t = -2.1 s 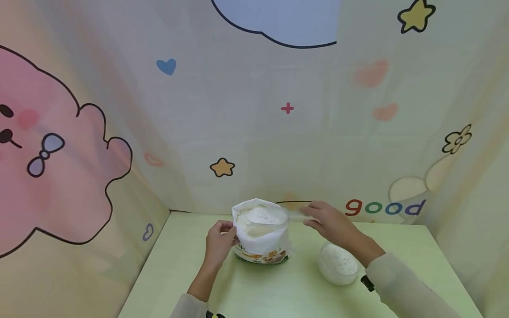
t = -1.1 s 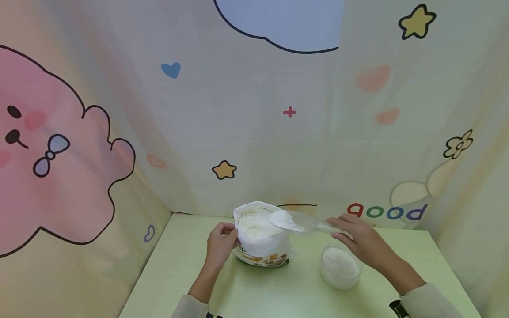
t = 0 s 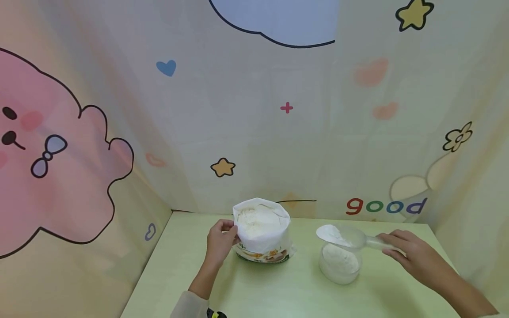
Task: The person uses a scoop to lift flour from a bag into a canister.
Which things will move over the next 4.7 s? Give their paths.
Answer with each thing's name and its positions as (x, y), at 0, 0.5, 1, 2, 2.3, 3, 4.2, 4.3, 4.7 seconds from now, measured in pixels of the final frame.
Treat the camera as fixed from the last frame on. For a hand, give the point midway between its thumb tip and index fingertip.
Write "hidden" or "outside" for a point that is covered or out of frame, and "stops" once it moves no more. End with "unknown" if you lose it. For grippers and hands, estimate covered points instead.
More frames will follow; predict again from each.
clear plastic scoop: (352, 238) (358, 247) (361, 251) (363, 248) (363, 247) (361, 239) (357, 236) (358, 235) (347, 225)
right hand: (373, 239) (378, 245) (377, 245) (375, 235) (372, 233) (376, 222) (377, 235) (376, 235) (367, 227)

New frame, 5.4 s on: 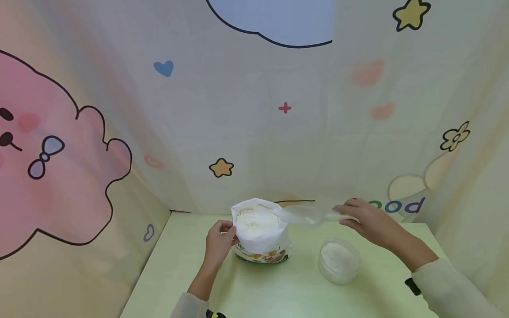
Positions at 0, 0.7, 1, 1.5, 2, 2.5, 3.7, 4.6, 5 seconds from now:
clear plastic scoop: (309, 216) (297, 207) (292, 207) (285, 210) (277, 213) (273, 216) (267, 215) (274, 217) (277, 215)
right hand: (335, 213) (313, 197) (307, 195) (296, 198) (291, 203) (287, 208) (279, 213) (294, 215) (298, 216)

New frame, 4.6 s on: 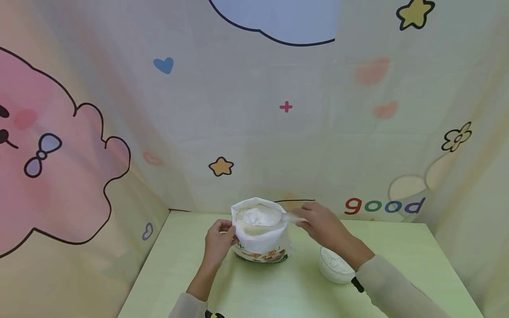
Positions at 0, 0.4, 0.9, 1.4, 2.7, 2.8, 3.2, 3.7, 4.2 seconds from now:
clear plastic scoop: (274, 216) (278, 215) (282, 218) (297, 223) (357, 247) (358, 248) (360, 252) stops
right hand: (294, 215) (299, 216) (304, 218) (320, 225) (378, 248) (379, 249) (378, 249) (375, 246) (375, 245)

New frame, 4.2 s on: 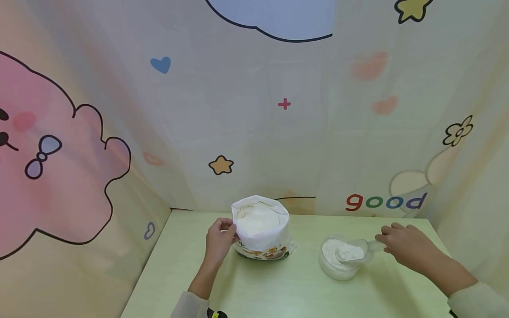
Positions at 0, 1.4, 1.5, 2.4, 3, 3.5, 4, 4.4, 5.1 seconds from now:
clear plastic scoop: (362, 248) (366, 240) (367, 240) (369, 232) (365, 234) (365, 231) (379, 232) (382, 238) (379, 242)
right hand: (376, 241) (379, 230) (380, 229) (384, 225) (384, 235) (383, 241) (388, 246) (388, 253) (383, 255)

